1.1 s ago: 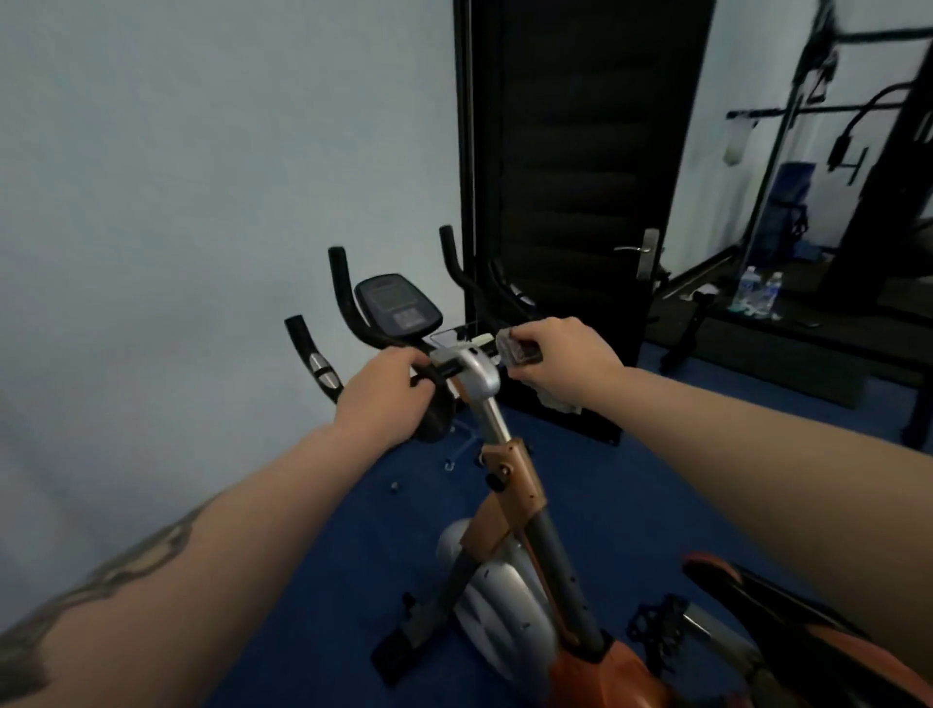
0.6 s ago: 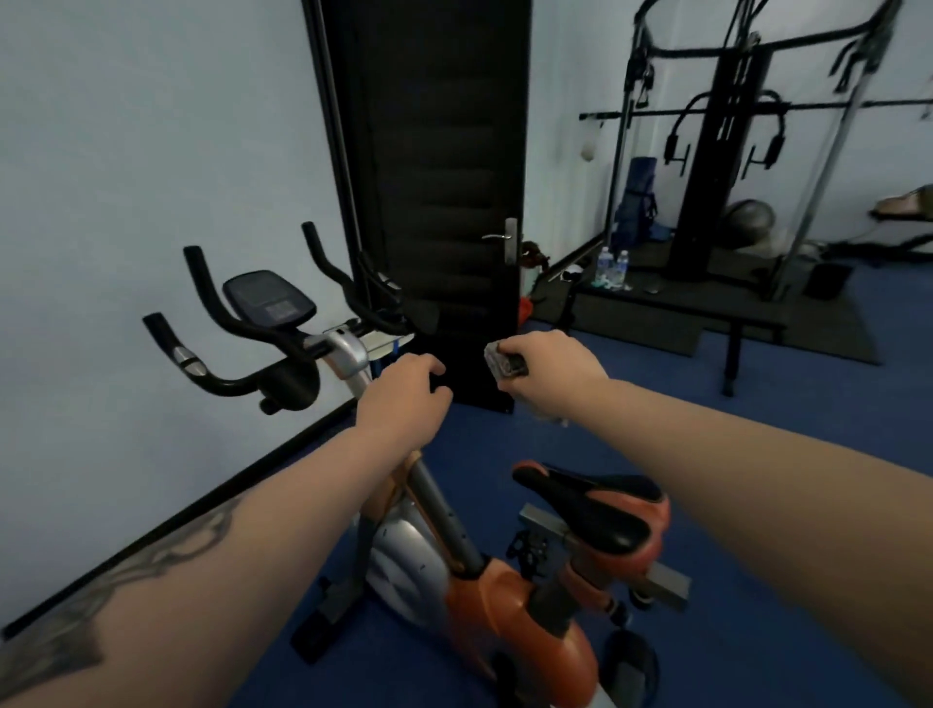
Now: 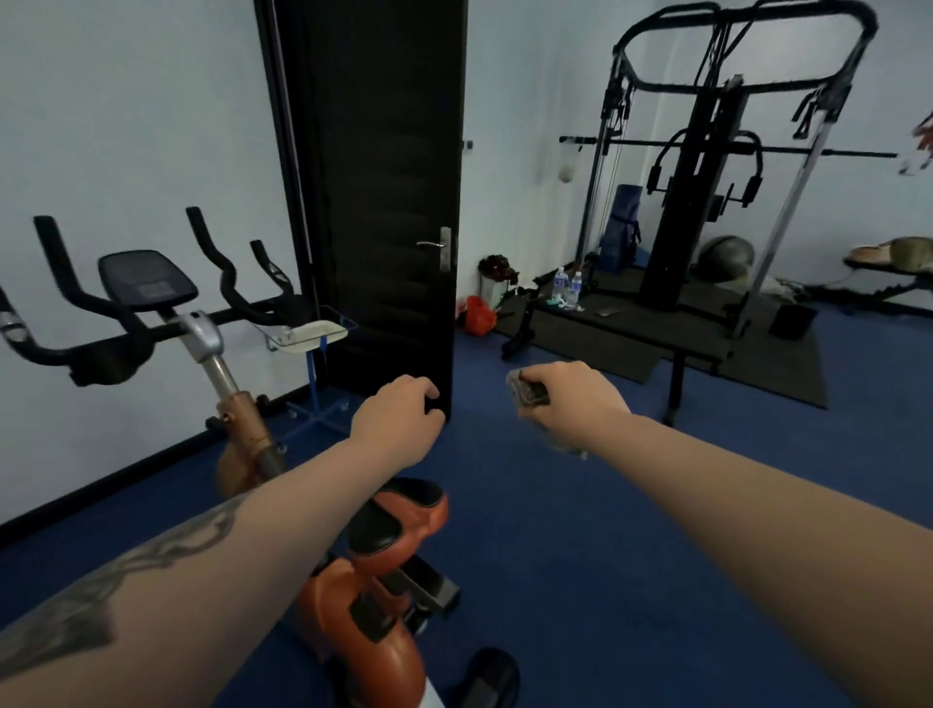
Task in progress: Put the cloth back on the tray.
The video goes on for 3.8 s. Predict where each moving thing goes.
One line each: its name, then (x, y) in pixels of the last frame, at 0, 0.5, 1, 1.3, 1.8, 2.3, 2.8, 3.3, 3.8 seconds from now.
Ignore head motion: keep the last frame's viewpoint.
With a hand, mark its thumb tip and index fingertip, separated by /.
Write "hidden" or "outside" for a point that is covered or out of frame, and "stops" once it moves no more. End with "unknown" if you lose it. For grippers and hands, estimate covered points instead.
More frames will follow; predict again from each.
gray cloth: (528, 391) (562, 341) (530, 292) (510, 275) (443, 262) (391, 255) (353, 265) (320, 295) (315, 327)
left hand: (438, 403)/(436, 385) (486, 347)/(478, 337) (485, 305)/(476, 299) (477, 288)/(467, 286) (414, 271)/(405, 270) (372, 254)/(364, 253) (336, 269)/(329, 271) (306, 306)/(303, 309) (304, 332)/(303, 335)
right hand: (522, 407)/(514, 379) (558, 350)/(550, 330) (530, 300)/(523, 291) (512, 281)/(502, 272) (444, 267)/(436, 258) (393, 259)/(386, 252) (354, 267)/(347, 263) (320, 297)/(318, 297) (315, 328)/(315, 330)

